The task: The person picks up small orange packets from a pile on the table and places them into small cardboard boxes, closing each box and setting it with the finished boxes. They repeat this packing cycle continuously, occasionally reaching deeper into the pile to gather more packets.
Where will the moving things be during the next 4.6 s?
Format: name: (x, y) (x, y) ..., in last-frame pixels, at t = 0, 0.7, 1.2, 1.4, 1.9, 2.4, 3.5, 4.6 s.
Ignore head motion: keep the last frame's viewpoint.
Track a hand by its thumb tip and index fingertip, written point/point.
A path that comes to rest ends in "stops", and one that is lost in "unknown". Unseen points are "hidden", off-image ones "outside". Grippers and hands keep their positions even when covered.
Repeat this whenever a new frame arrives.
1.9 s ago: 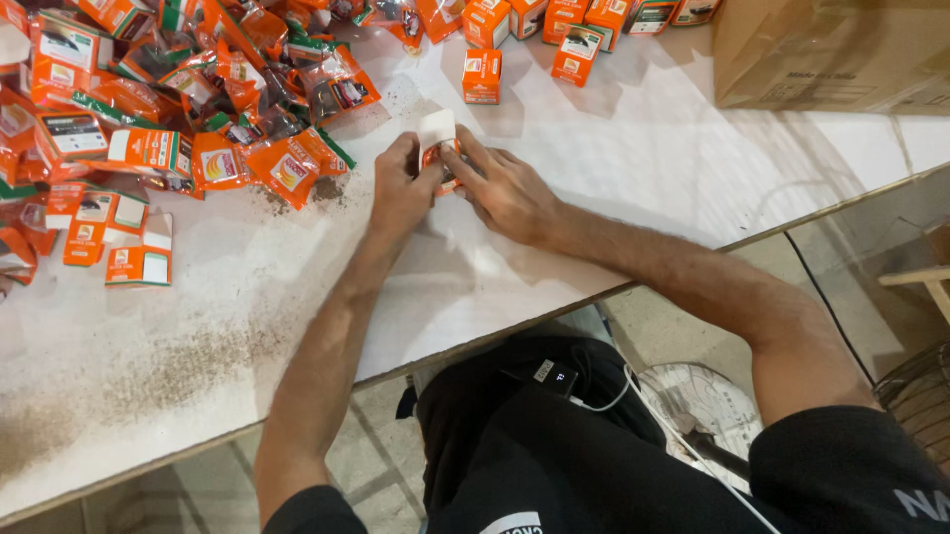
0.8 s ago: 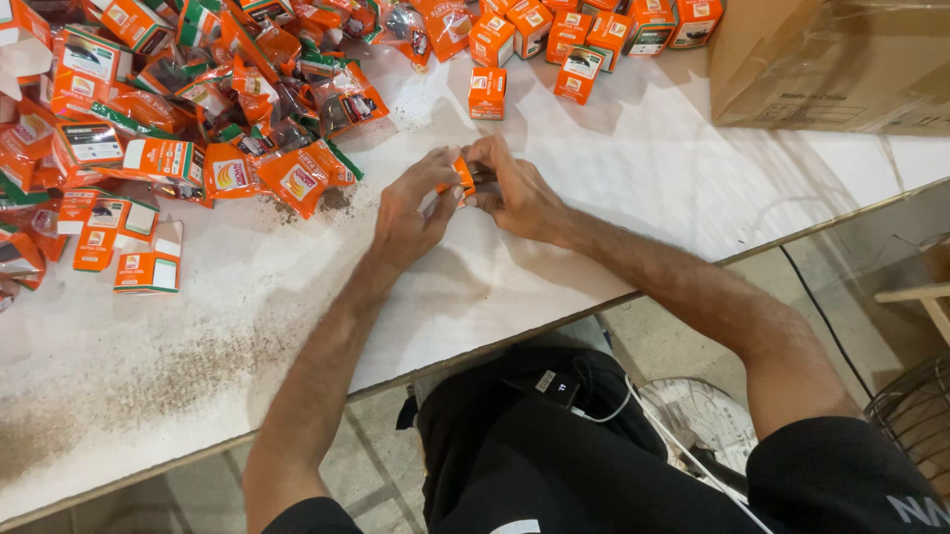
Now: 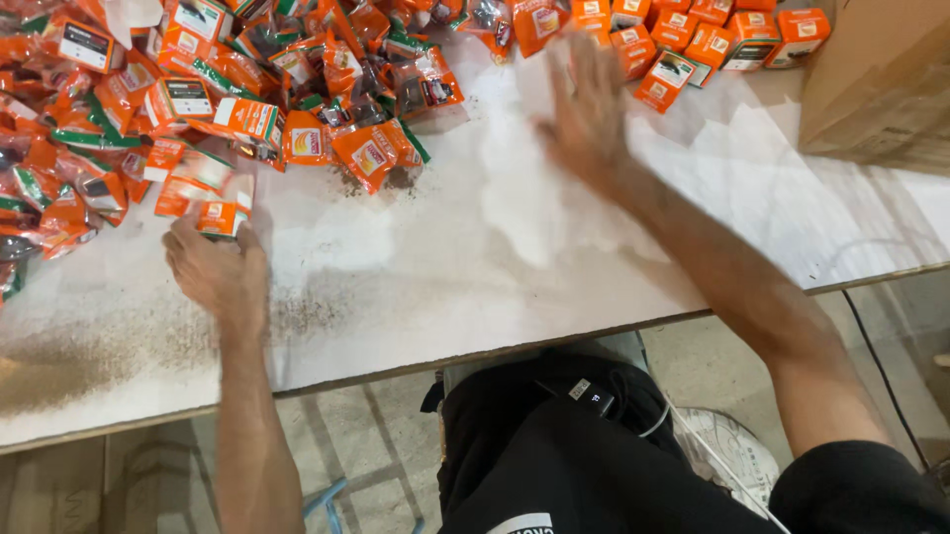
small orange cardboard box: (569, 112) (606, 51) stops
small orange cardboard box: (221, 218) (503, 177) (514, 178) (515, 184) (499, 184) (506, 183) (540, 119) (582, 88)
small orange cardboard box: (245, 120) (245, 120) (245, 120) (245, 120) (245, 120) (245, 120) (245, 191) (516, 161)
orange plastic packet: (378, 153) (406, 156) (497, 164) (505, 179) hidden hidden hidden hidden
orange plastic packet: (425, 83) (425, 83) (425, 83) (425, 83) (425, 83) (425, 83) (425, 83) (464, 144)
left hand: (240, 227)/(188, 211) (433, 173)/(423, 148) (495, 186)/(501, 160) (504, 174)/(500, 153) (482, 169)/(494, 154) (489, 172)/(498, 153) (364, 189)/(323, 146) (454, 169)/(460, 136)
right hand: (537, 126)/(555, 54) (504, 212)/(508, 162) (502, 219)/(509, 167) (501, 218)/(505, 167) (509, 211)/(507, 174) (506, 210)/(512, 169) (534, 145)/(547, 100) (514, 195)/(523, 147)

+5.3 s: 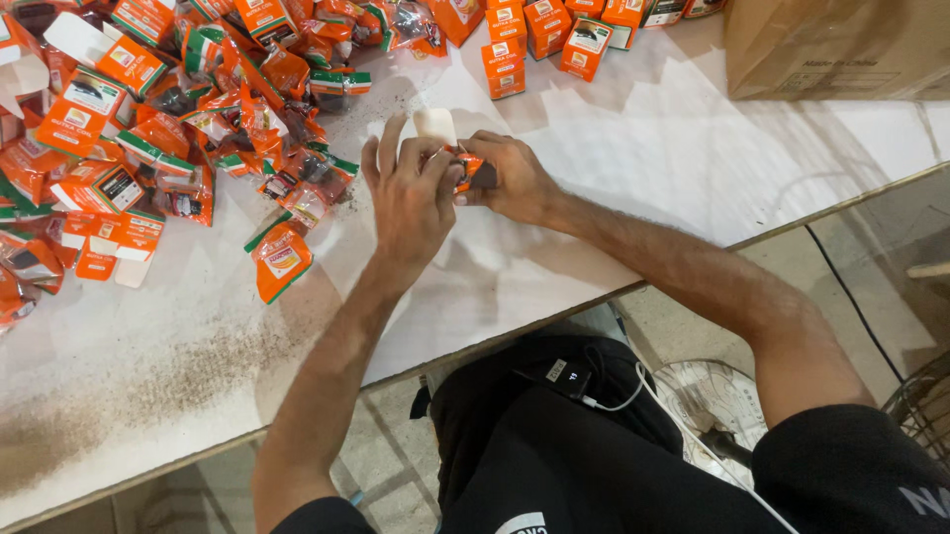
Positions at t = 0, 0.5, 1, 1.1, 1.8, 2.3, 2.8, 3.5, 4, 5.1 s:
small orange cardboard box: (460, 168) (444, 164) (438, 169) (440, 169) (449, 170) (444, 177) hidden hidden hidden hidden
small orange cardboard box: (101, 188) (101, 188) (101, 188) (101, 188) (101, 188) (101, 188) (81, 208) (419, 189) (428, 188) (423, 197)
orange plastic packet: (279, 258) (279, 258) (279, 258) (279, 258) (279, 258) (279, 258) (279, 258) (297, 248) (373, 223) (419, 187)
left hand: (455, 169)/(452, 156) (445, 155)/(446, 145) (416, 169)/(439, 156) (427, 157)/(433, 155) (442, 178)/(441, 163) (446, 210)/(446, 183) (140, 204)/(56, 193) (305, 234)/(255, 217) (389, 230)/(370, 219) (431, 184)/(431, 173)
right hand: (455, 207)/(451, 152) (455, 202)/(448, 148) (465, 197)/(439, 151) (466, 196)/(440, 150) (466, 192)/(463, 150) (454, 199)/(434, 142) (501, 44)/outside (430, 215)/(430, 159) (437, 224)/(427, 174) (451, 221)/(428, 162)

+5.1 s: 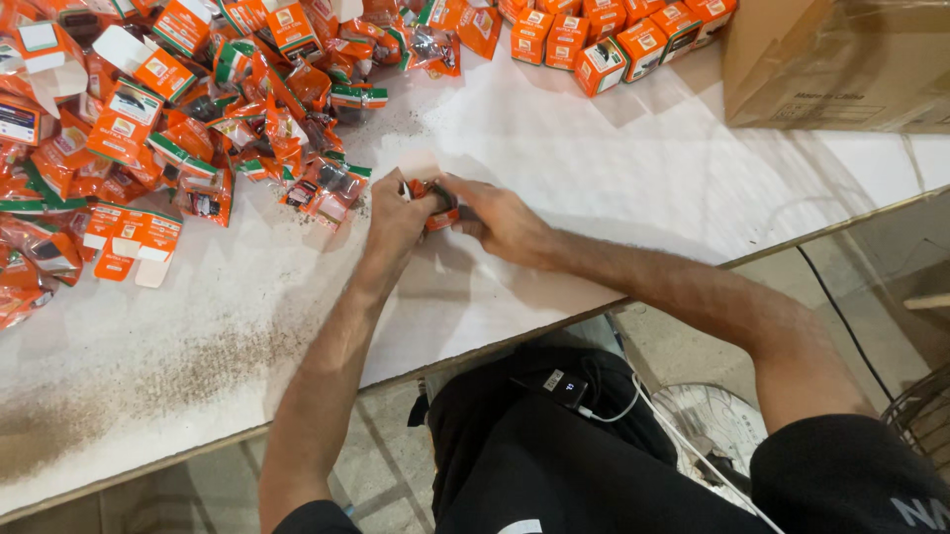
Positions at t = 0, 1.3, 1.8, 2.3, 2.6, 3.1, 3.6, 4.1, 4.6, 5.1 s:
small orange cardboard box: (433, 205) (446, 199) (494, 73) (508, 67) (516, 63) stops
small orange cardboard box: hidden hidden hidden (504, 68) (492, 110) (455, 171) (461, 172) (455, 172) (456, 173) (452, 180)
orange plastic packet: (430, 47) (430, 47) (430, 47) (435, 51) (437, 53) (420, 151) (455, 157) (454, 160) (450, 165) (447, 175)
left hand: (440, 196)/(440, 185) (439, 215)/(436, 204) (383, 101)/(368, 64) (499, 59)/(497, 51) (436, 75)/(441, 47) (424, 166)/(403, 146) (459, 187)/(447, 162) (448, 176)/(443, 150) (440, 177)/(435, 157) (446, 189)/(444, 167)
right hand: (457, 232)/(438, 174) (455, 227)/(450, 184) (481, 140)/(483, 84) (480, 128)/(521, 62) (488, 139)/(506, 82) (454, 200)/(456, 153) (452, 202)/(453, 154) (451, 204)/(452, 148) (452, 205)/(454, 152) (453, 211)/(455, 157)

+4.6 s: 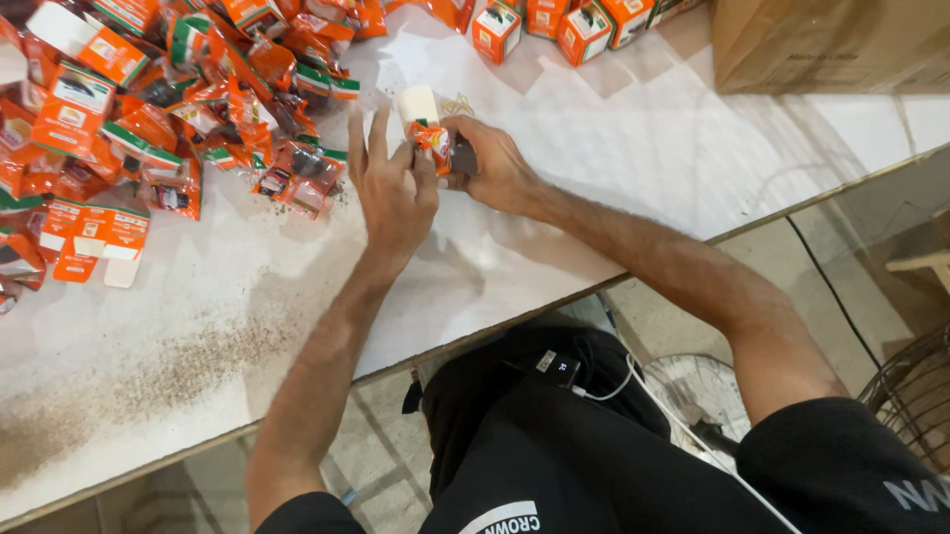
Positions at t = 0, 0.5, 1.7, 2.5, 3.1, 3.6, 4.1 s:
small orange cardboard box: (438, 153) (434, 160) (412, 170) (429, 158) (474, 49) (518, 9) (518, 9)
left hand: (421, 159)/(415, 137) (428, 170)/(425, 147) (398, 148)/(412, 146) (430, 175)/(425, 159) (383, 128)/(373, 97) unknown
right hand: (436, 187)/(435, 131) (436, 193)/(436, 136) (445, 182)/(425, 144) (437, 184)/(445, 139) (469, 85)/(471, 33) (461, 64)/(458, 52) (487, 135)/(492, 80)

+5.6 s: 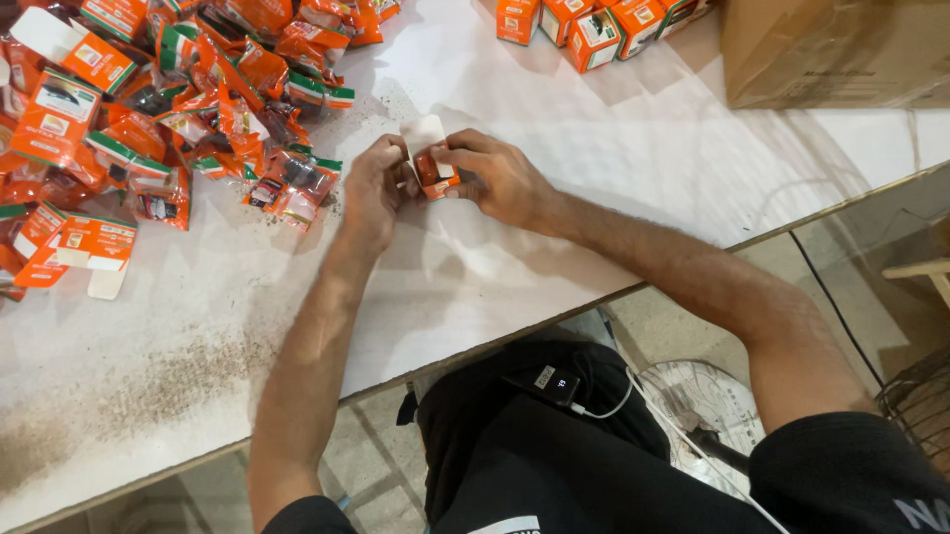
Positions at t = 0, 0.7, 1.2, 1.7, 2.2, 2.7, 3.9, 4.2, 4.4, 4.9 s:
small orange cardboard box: hidden hidden hidden (311, 15) (426, 176) (443, 175) (423, 177) (430, 178) (430, 175) (451, 106)
orange plastic packet: (303, 188) (303, 188) (303, 188) (303, 188) (316, 178) (428, 168) hidden hidden hidden hidden
left hand: (413, 160)/(411, 158) (436, 179)/(436, 160) (429, 178)/(434, 153) (310, 14)/(293, 9) (341, 198)/(322, 155) (431, 193)/(425, 162) (419, 161)/(423, 145) (433, 198)/(427, 170) (433, 184)/(425, 172) (365, 173)/(348, 136)
right hand: (449, 196)/(432, 153) (446, 191)/(453, 136) (455, 166)/(452, 150) (446, 149)/(459, 67) (439, 201)/(423, 150) (439, 211)/(430, 155) (444, 201)/(424, 163) (442, 196)/(451, 149) (436, 196)/(449, 152) (465, 131)/(454, 89)

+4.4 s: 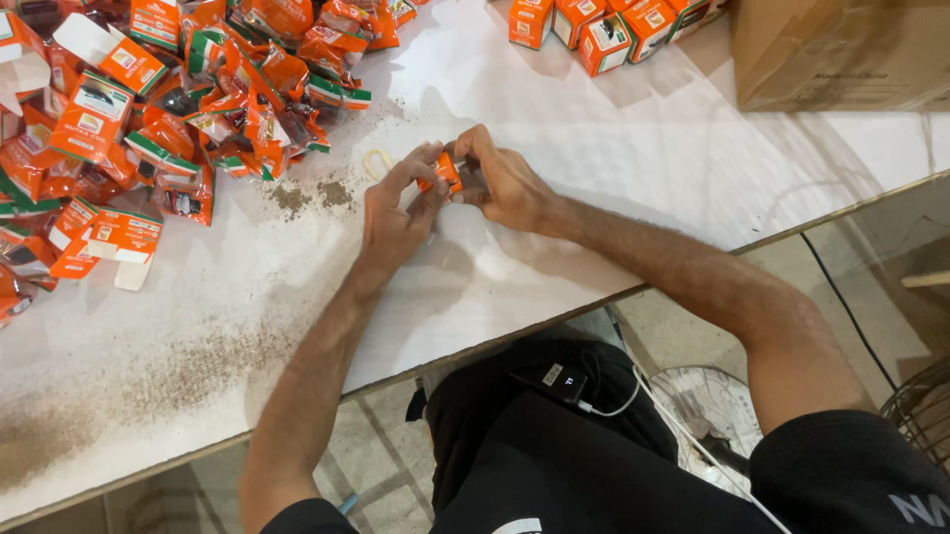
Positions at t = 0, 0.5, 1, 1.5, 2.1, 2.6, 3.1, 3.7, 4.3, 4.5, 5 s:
small orange cardboard box: (442, 175) (463, 108) (515, 73) stops
small orange cardboard box: (91, 117) (91, 117) (136, 94) (441, 162) (448, 148) (462, 168) (464, 166) (441, 170) (445, 175) (449, 173) (451, 171)
orange plastic packet: hidden hidden hidden hidden (379, 100) (443, 149) (446, 155) (431, 158) hidden hidden hidden
orange plastic packet: (337, 95) (337, 95) (337, 95) (346, 95) (414, 58) stops
orange plastic packet: hidden hidden hidden hidden (391, 109) (358, 113) stops
left hand: (446, 184)/(437, 172) (380, 173)/(364, 136) (151, 97)/(143, 92) (339, 118)/(310, 73) (389, 123)/(365, 89) (450, 173)/(418, 160) (450, 166)/(452, 153) (432, 159)/(437, 148) (436, 166)/(447, 149) (438, 188)/(444, 155) (455, 190)/(442, 179)
right hand: (448, 196)/(461, 153) (477, 132)/(467, 92) (443, 186)/(429, 123) (444, 192)/(443, 136) (452, 182)/(452, 125) (454, 203)/(453, 156) (452, 203)/(451, 155) (456, 205)/(446, 147) (455, 202)/(451, 168) (453, 197)/(467, 154) (453, 196)/(466, 150)

